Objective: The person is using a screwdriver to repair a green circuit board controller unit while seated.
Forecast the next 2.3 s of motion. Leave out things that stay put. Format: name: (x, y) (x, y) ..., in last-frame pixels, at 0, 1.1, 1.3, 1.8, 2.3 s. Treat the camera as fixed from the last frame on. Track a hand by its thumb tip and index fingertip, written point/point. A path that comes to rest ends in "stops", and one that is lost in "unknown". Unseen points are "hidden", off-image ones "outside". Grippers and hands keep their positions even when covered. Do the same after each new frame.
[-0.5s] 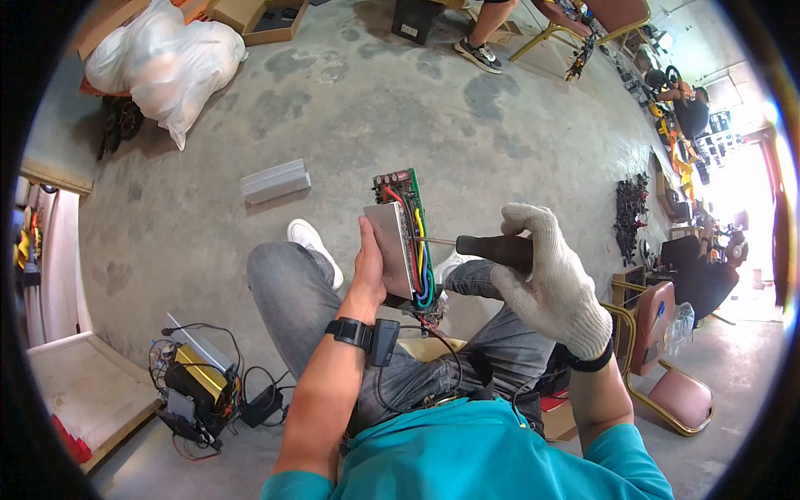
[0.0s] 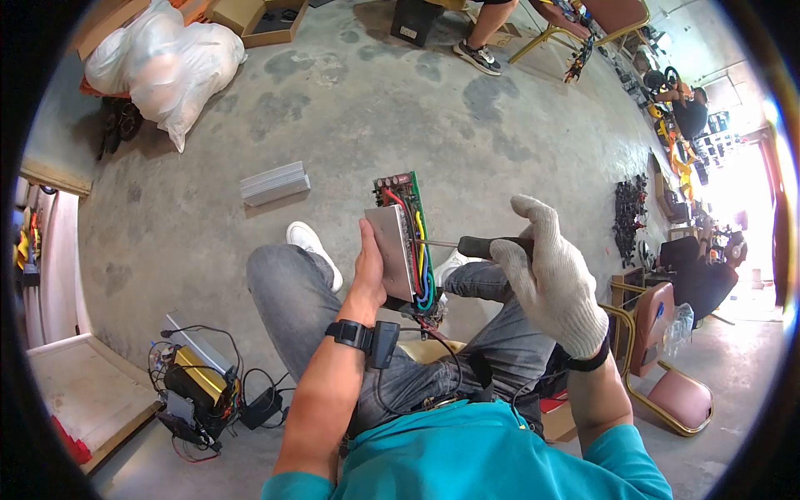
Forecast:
green circuit board controller with metal heatsink and wires: (402, 245) (402, 246) (401, 246) (402, 251) (409, 274)
black-handled screwdriver: (476, 247) (471, 246) (480, 246) (467, 266) (460, 275)
left hand: (359, 218)/(401, 223) (358, 219)/(400, 225) (359, 219)/(400, 222) (361, 223)/(404, 230) (368, 246)/(408, 248)
right hand: (502, 262)/(516, 214) (490, 256)/(503, 219) (504, 246)/(512, 226) (477, 300)/(464, 284) (448, 301)/(449, 286)

